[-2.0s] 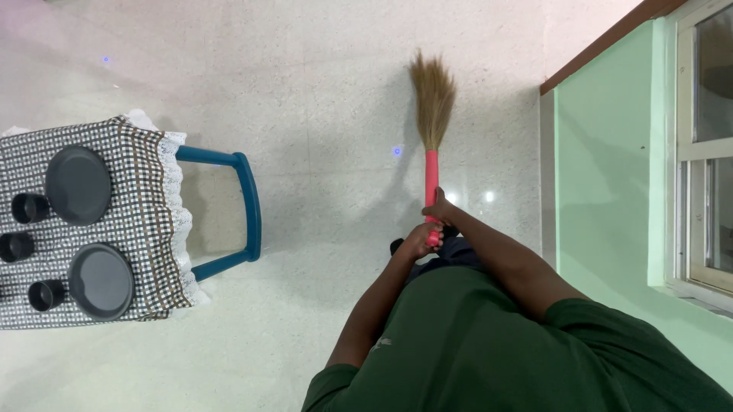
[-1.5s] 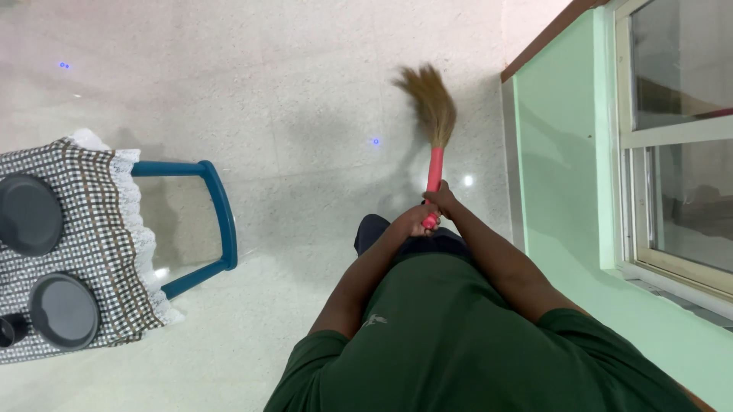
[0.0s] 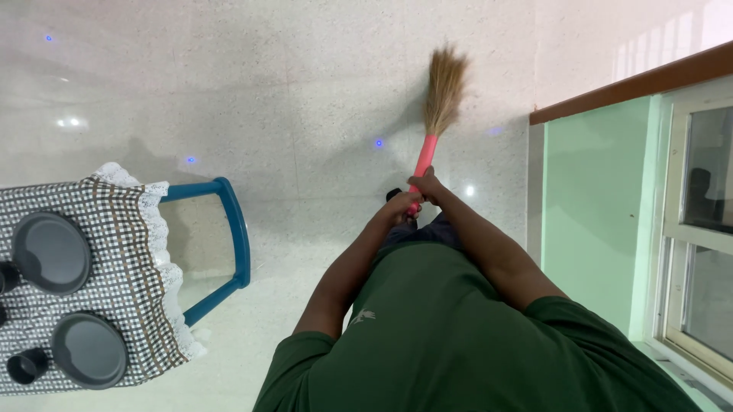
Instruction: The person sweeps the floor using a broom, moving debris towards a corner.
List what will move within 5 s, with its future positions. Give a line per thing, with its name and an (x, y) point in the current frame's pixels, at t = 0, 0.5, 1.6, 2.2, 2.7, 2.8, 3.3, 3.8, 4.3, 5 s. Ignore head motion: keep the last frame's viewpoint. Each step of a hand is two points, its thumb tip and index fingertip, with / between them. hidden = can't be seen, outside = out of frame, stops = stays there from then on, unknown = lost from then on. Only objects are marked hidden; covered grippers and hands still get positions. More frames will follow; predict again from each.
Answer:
grass broom with pink handle: (432, 135) (391, 112) (446, 68) (468, 4) (439, 7) outside outside outside outside outside
left hand: (422, 197)/(422, 202) (430, 182)/(429, 186) (486, 123)/(489, 133) (464, 92)/(462, 98) (443, 66)/(438, 75) (442, 56)/(436, 66) (415, 43)/(417, 49) (417, 14)/(420, 23) outside outside
right hand: (406, 178)/(423, 168) (397, 172)/(410, 146) (447, 119)/(458, 108) (441, 76)/(463, 59) (417, 56)/(435, 60) (422, 42)/(444, 44) (381, 37)/(393, 15) (388, 9)/(403, 4) outside outside

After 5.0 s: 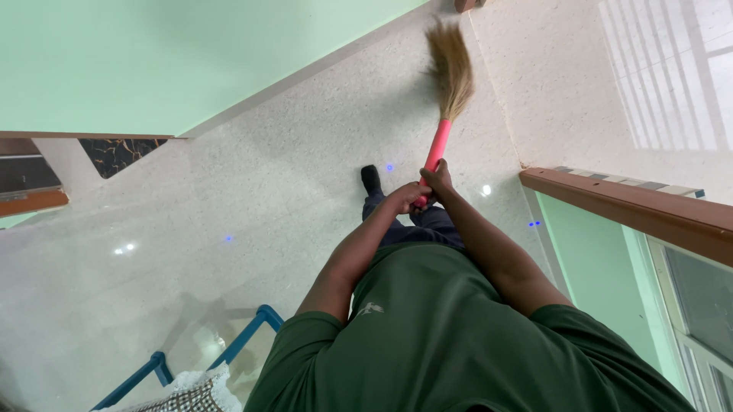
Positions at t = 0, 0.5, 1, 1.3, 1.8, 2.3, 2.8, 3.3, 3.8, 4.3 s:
grass broom with pink handle: (446, 119) (414, 115) (447, 97) (449, 110) (502, 97) (535, 146) (534, 133) (519, 142) (521, 139) (562, 36)
left hand: (434, 190)/(432, 194) (413, 182)/(410, 189) (395, 170)/(395, 172) (412, 166)/(409, 170) (437, 162)/(433, 164) (458, 179)/(454, 183) (471, 166)/(462, 168) (473, 157)/(463, 159) (475, 146)/(463, 149) (488, 115)/(486, 119)
right hand: (419, 167)/(438, 155) (394, 161)/(414, 152) (397, 148)/(418, 145) (412, 144)/(423, 147) (442, 137)/(459, 139) (467, 160)/(487, 170) (481, 145)/(487, 148) (476, 137)/(475, 142) (476, 126)/(471, 133) (487, 86)/(521, 82)

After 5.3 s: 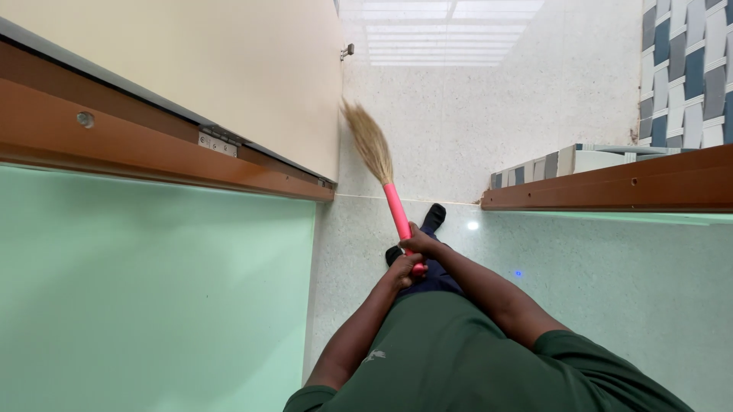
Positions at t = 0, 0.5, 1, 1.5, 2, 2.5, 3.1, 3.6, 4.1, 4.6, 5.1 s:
grass broom with pink handle: (387, 183) (424, 143) (414, 152) (438, 84) (432, 91) (404, 48) (464, 3) (462, 54) (440, 60) (462, 102) (448, 163)
left hand: (425, 254)/(425, 253) (442, 203)/(442, 206) (441, 196)/(440, 199) (429, 156)/(429, 158) (424, 134)/(421, 137) (430, 113)/(430, 118) (457, 70)/(454, 72) (449, 96)/(445, 103) (429, 132)/(426, 134) (426, 160)/(423, 165) (433, 214)/(430, 219)
right hand: (396, 244)/(406, 220) (417, 197)/(430, 180) (412, 192)/(421, 188) (414, 142)/(434, 130) (404, 123)/(414, 128) (402, 99)/(417, 91) (438, 61)/(457, 51) (433, 81)/(444, 85) (418, 110)/(436, 111) (419, 144)/(439, 143) (419, 193)/(433, 191)

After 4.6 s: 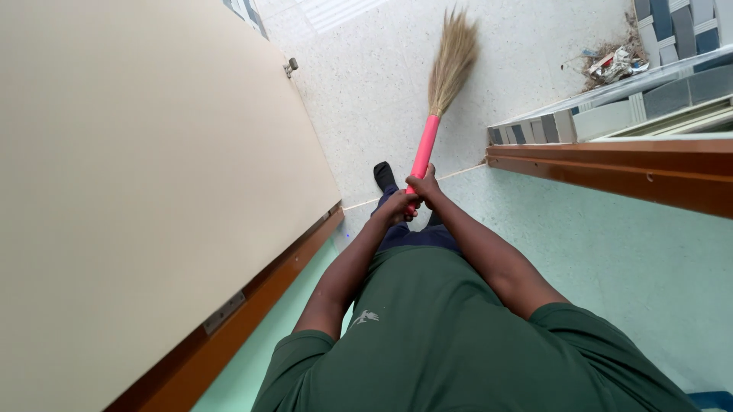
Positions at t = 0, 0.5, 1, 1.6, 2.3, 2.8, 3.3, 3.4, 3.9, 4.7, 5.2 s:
grass broom with pink handle: (434, 116) (444, 184) (408, 205) (424, 265) (472, 325) (531, 406) outside outside outside (674, 389) (679, 379)
left hand: (420, 194)/(420, 198) (448, 241)/(446, 246) (439, 269)/(438, 268) (424, 337)/(422, 333) (455, 395)/(455, 393) outside outside outside outside outside outside
right hand: (407, 178)/(426, 162) (427, 226)/(438, 211) (415, 258)/(422, 231) (410, 319)/(421, 295) (439, 370)/(465, 347) outside/(506, 411) outside outside outside (612, 402)/(627, 390) (639, 394)/(636, 377)

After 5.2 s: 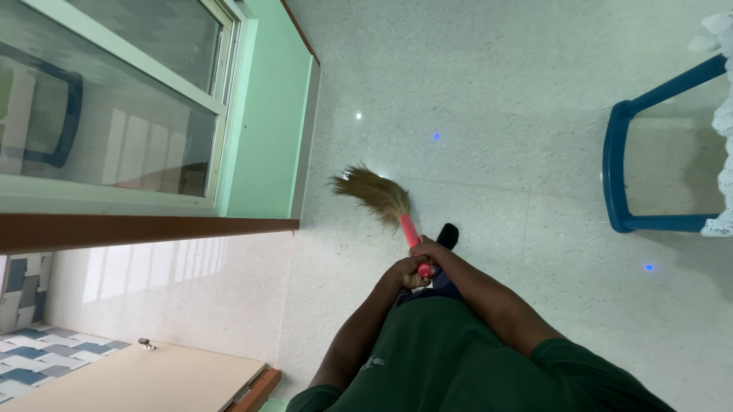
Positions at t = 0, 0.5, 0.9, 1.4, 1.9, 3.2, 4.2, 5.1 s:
grass broom with pink handle: (404, 214) (410, 156) (441, 150) (393, 99) (429, 55) (454, 21) outside outside
left hand: (432, 252)/(436, 259) (439, 216)/(441, 220) (459, 199)/(460, 204) (433, 145)/(437, 148) (432, 111)/(433, 115) (474, 65)/(473, 70) (500, 33)/(499, 38) outside
right hand: (405, 254)/(414, 238) (412, 212)/(422, 184) (431, 191)/(441, 183) (405, 140)/(411, 129) (411, 101)/(429, 97) (451, 55)/(461, 59) (474, 25)/(483, 33) outside

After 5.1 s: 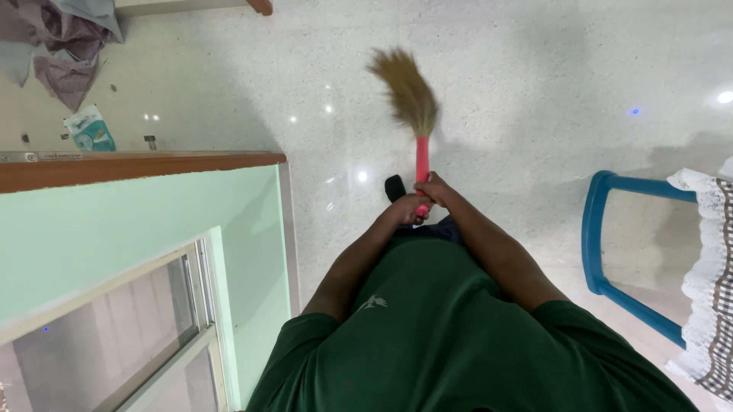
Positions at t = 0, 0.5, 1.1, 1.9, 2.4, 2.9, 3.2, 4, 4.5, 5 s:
grass broom with pink handle: (423, 136) (388, 113) (431, 66) (491, 11) (531, 38) (531, 7) (570, 21) (553, 13) (614, 48) (671, 7)
left hand: (435, 198)/(433, 203) (419, 177)/(420, 180) (441, 141)/(440, 143) (477, 97)/(476, 101) (506, 97)/(503, 104) (525, 86)/(523, 89) (526, 80)/(522, 84) (513, 49)/(505, 52) (542, 59)/(532, 62) (599, 58)/(595, 58)
right hand: (409, 184)/(419, 174) (392, 171)/(402, 148) (417, 132)/(429, 119) (461, 78)/(470, 71) (491, 73)/(500, 77) (511, 56)/(516, 63) (526, 51)/(528, 65) (511, 26)/(504, 35) (548, 42)/(550, 64) (603, 32)/(606, 47)

